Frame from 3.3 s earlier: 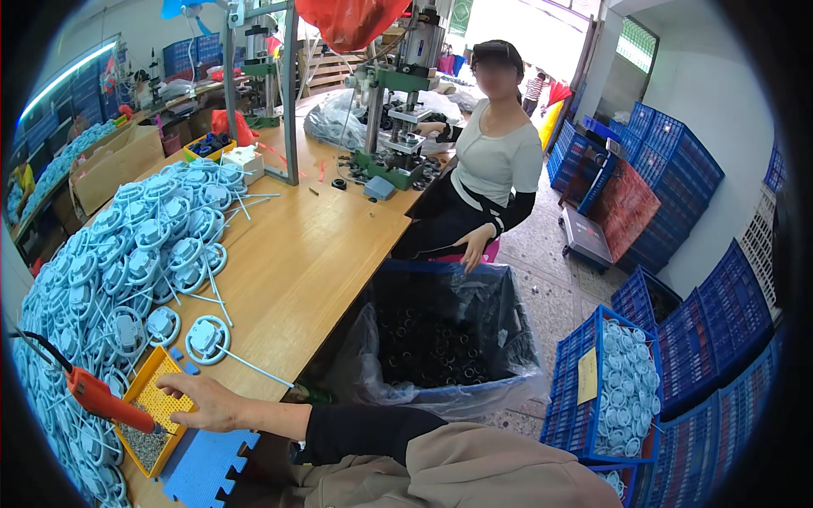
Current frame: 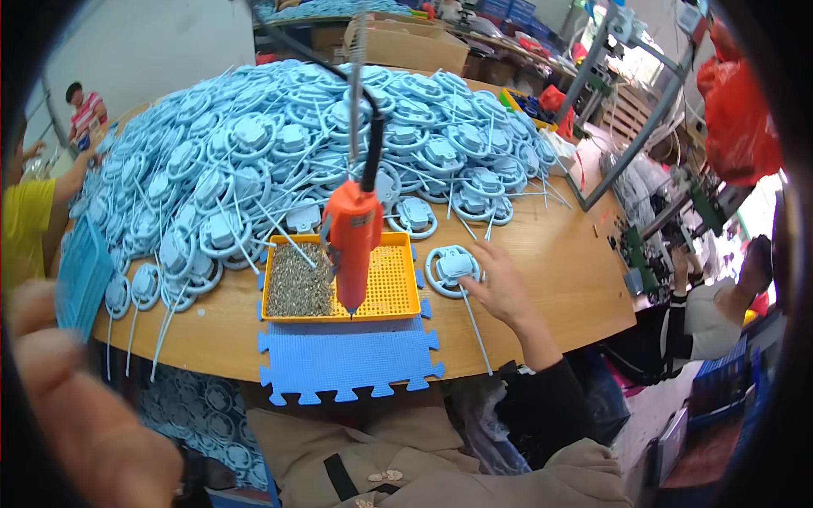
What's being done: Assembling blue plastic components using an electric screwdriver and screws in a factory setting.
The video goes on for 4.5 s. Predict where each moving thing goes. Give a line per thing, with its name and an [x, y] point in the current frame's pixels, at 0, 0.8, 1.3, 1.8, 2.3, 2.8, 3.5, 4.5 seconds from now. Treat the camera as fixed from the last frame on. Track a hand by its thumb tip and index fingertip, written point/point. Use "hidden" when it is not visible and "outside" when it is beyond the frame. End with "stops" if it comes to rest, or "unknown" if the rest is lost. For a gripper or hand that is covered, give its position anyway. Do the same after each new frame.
light blue plastic wheel with stem: [452, 269] [436, 351] [344, 358] [351, 355] stops
left hand: [180, 443]/[91, 339] [306, 330]/[266, 281] [256, 311]/[222, 270] unknown
right hand: [463, 279]/[472, 243] [438, 358]/[451, 323] [346, 368]/[356, 324] [422, 333]/[438, 298] [439, 261]/[448, 244] [412, 323]/[414, 270] [414, 318]/[412, 265] [411, 222]/[410, 220]

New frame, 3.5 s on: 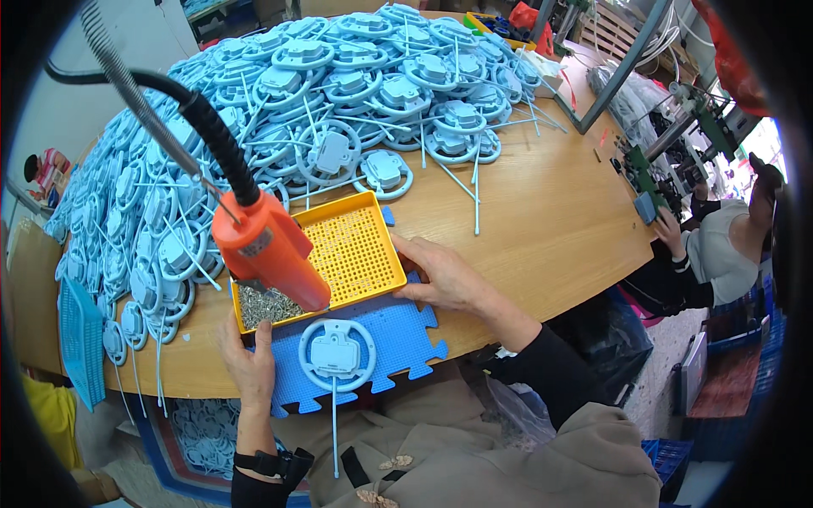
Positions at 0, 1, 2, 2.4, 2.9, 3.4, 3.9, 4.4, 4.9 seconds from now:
orange electric screwdriver: [268, 250] [268, 250] [268, 250] [268, 250] [268, 250] [268, 250] [268, 250] [268, 250] [339, 178]
light blue plastic wheel with stem: [337, 353] [337, 353] [337, 353] [337, 353] [337, 353] [332, 352] [299, 361] [274, 359] [274, 359]
light blue plastic wheel with stem: [384, 173] [387, 182] [394, 327] [396, 330] [396, 330] [396, 330] [396, 330] [397, 328] [358, 339]
light blue plastic wheel with stem: [330, 151] [330, 151] [178, 117] [213, 362] [237, 355] [226, 356] stops
light blue plastic wheel with stem: [459, 118] [459, 118] [459, 118] [459, 118] [471, 133] [481, 276] [468, 262] [448, 280] [448, 280]
left hand: [265, 321]/[242, 306] [302, 191]/[305, 145] [204, 132]/[169, 88] [210, 383]/[182, 352] [240, 372]/[210, 346] [352, 378]/[327, 335] [317, 375]/[299, 333] [414, 345]/[395, 310] [384, 359]/[347, 319]
right hand: [399, 293]/[384, 232] [378, 177]/[376, 175] [394, 361]/[392, 356] [453, 189]/[454, 159] [474, 151]/[485, 118] [500, 301]/[490, 251] [485, 295]/[471, 244] [327, 264]/[305, 201] [335, 240]/[332, 200]

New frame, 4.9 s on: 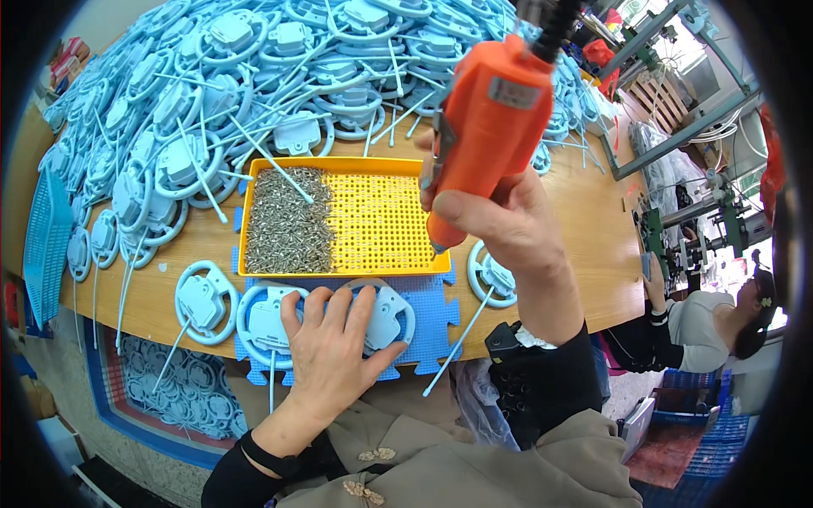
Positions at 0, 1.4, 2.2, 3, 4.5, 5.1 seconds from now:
orange electric screwdriver: [485, 133] [551, 226] [509, 241] [578, 206] [526, 230] [513, 274]
light blue plastic wheel with stem: [273, 324] [273, 324] [273, 324] [273, 324] [376, 316] [375, 317]
light blue plastic wheel with stem: [376, 317] [383, 317] [382, 317] [273, 372] hidden hidden
left hand: [395, 346]/[370, 293] [398, 340]/[381, 293] [402, 336]/[387, 296] [288, 399]/[240, 349] [391, 347]/[360, 292] [388, 340]/[362, 293]
right hand: [432, 203]/[435, 155] [540, 255]/[486, 208] [415, 297]/[415, 250] [510, 212]/[504, 187] [537, 280]/[462, 225] [422, 336]/[421, 265]

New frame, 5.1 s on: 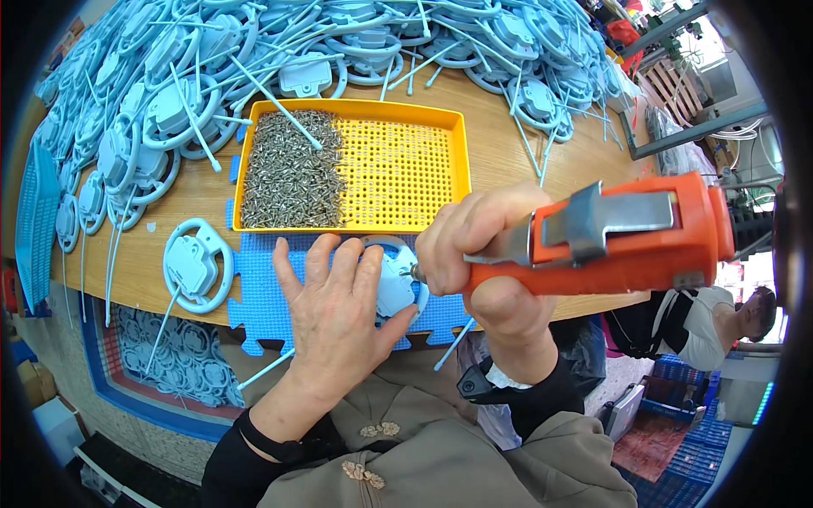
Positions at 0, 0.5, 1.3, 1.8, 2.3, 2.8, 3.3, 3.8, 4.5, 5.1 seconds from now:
orange electric screwdriver: [597, 241] [633, 230] [573, 157] [612, 235] [585, 255] [562, 214] [707, 268] [698, 361] [714, 275] [621, 195]
light blue plastic wheel with stem: [387, 282] [341, 330] hidden hidden hidden hidden hidden hidden hidden hidden
light blue plastic wheel with stem: [197, 264] [197, 264] [216, 260] [381, 283] [381, 284] [382, 297] hidden hidden hidden hidden
light blue plastic wheel with stem: [524, 249] [524, 249] [524, 249] [524, 249] [524, 249] [524, 249] [524, 249] [524, 249] [533, 244] [334, 297]
left hand: [400, 309]/[375, 255] [345, 364]/[317, 302] [214, 316]/[178, 261] [392, 311]/[372, 254] [393, 310]/[372, 257] [388, 308]/[370, 255] [462, 352]/[489, 283] [560, 393]/[599, 341] [532, 267]/[539, 225] [339, 356]/[352, 285]
right hand: [469, 313]/[460, 223] [578, 285]/[516, 191] [501, 180]/[487, 147] [584, 292]/[508, 193] [455, 320]/[459, 233] [436, 251]/[440, 221] [707, 290]/[661, 222] [648, 422]/[631, 350] [681, 265]/[683, 224] [558, 225]/[527, 170]

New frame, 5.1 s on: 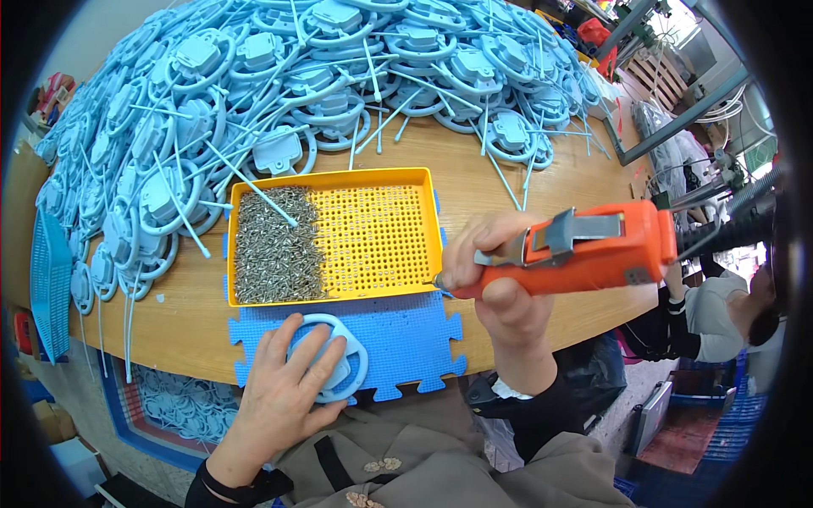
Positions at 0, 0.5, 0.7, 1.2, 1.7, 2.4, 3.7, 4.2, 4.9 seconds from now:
orange electric screwdriver: [572, 251] [552, 238] [552, 241] [558, 240] [493, 356] [463, 319] [508, 219] [501, 209] [435, 364]
light blue plastic wheel with stem: [325, 358] [336, 347] [354, 339] [337, 351] [348, 346] [333, 346] hidden hidden hidden
light blue plastic wheel with stem: [83, 287] [83, 287] [83, 287] [83, 287] [83, 287] [83, 287] [111, 272] [98, 324] [325, 352]
left hand: [338, 405]/[342, 345] [341, 391]/[310, 332] [352, 385]/[330, 320] [212, 290]/[166, 223] [373, 361]/[346, 316] [362, 360]/[334, 314] [133, 300]/[112, 273] [100, 344]/[76, 308] [334, 375]/[304, 329]
right hand: [494, 300]/[476, 237] [462, 285]/[476, 233] [466, 283]/[480, 239] [486, 267]/[478, 230] [394, 422]/[387, 321] [348, 381]/[360, 313] [422, 244]/[434, 206] [423, 234]/[424, 211] [362, 409]/[354, 308]

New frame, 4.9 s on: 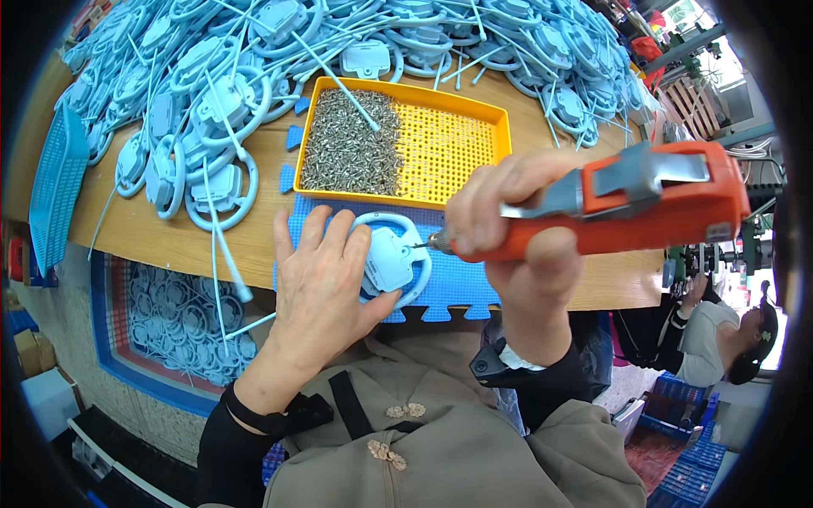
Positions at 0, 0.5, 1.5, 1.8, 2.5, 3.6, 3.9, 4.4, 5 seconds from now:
orange electric screwdriver: [610, 203] [576, 205] [610, 149] [600, 143] [648, 196] [604, 171] [624, 141] [603, 146] [664, 201]
light blue plastic wheel with stem: [387, 259] [360, 261] hidden hidden hidden hidden hidden hidden hidden
light blue plastic wheel with stem: [165, 174] [165, 174] [168, 178] [142, 194] [419, 259] [404, 283] [124, 316] hidden hidden
light blue plastic wheel with stem: [229, 105] [229, 105] [229, 105] [229, 105] [229, 105] [229, 105] [229, 105] [252, 114] [413, 258]
left hand: [383, 292]/[366, 233] [387, 288]/[361, 240] [175, 200]/[163, 146] [146, 217]/[134, 169] [403, 325]/[436, 285] [406, 304]/[389, 249] [135, 343]/[86, 291] [221, 154]/[244, 88] [414, 288]/[400, 247]
right hand: [556, 239]/[506, 172] [440, 252]/[447, 197] [562, 143]/[553, 135] [556, 136]/[540, 130] [634, 227]/[553, 159] [558, 215]/[528, 173] [569, 139]/[561, 121] [550, 153]/[530, 135] [674, 229]/[600, 157]

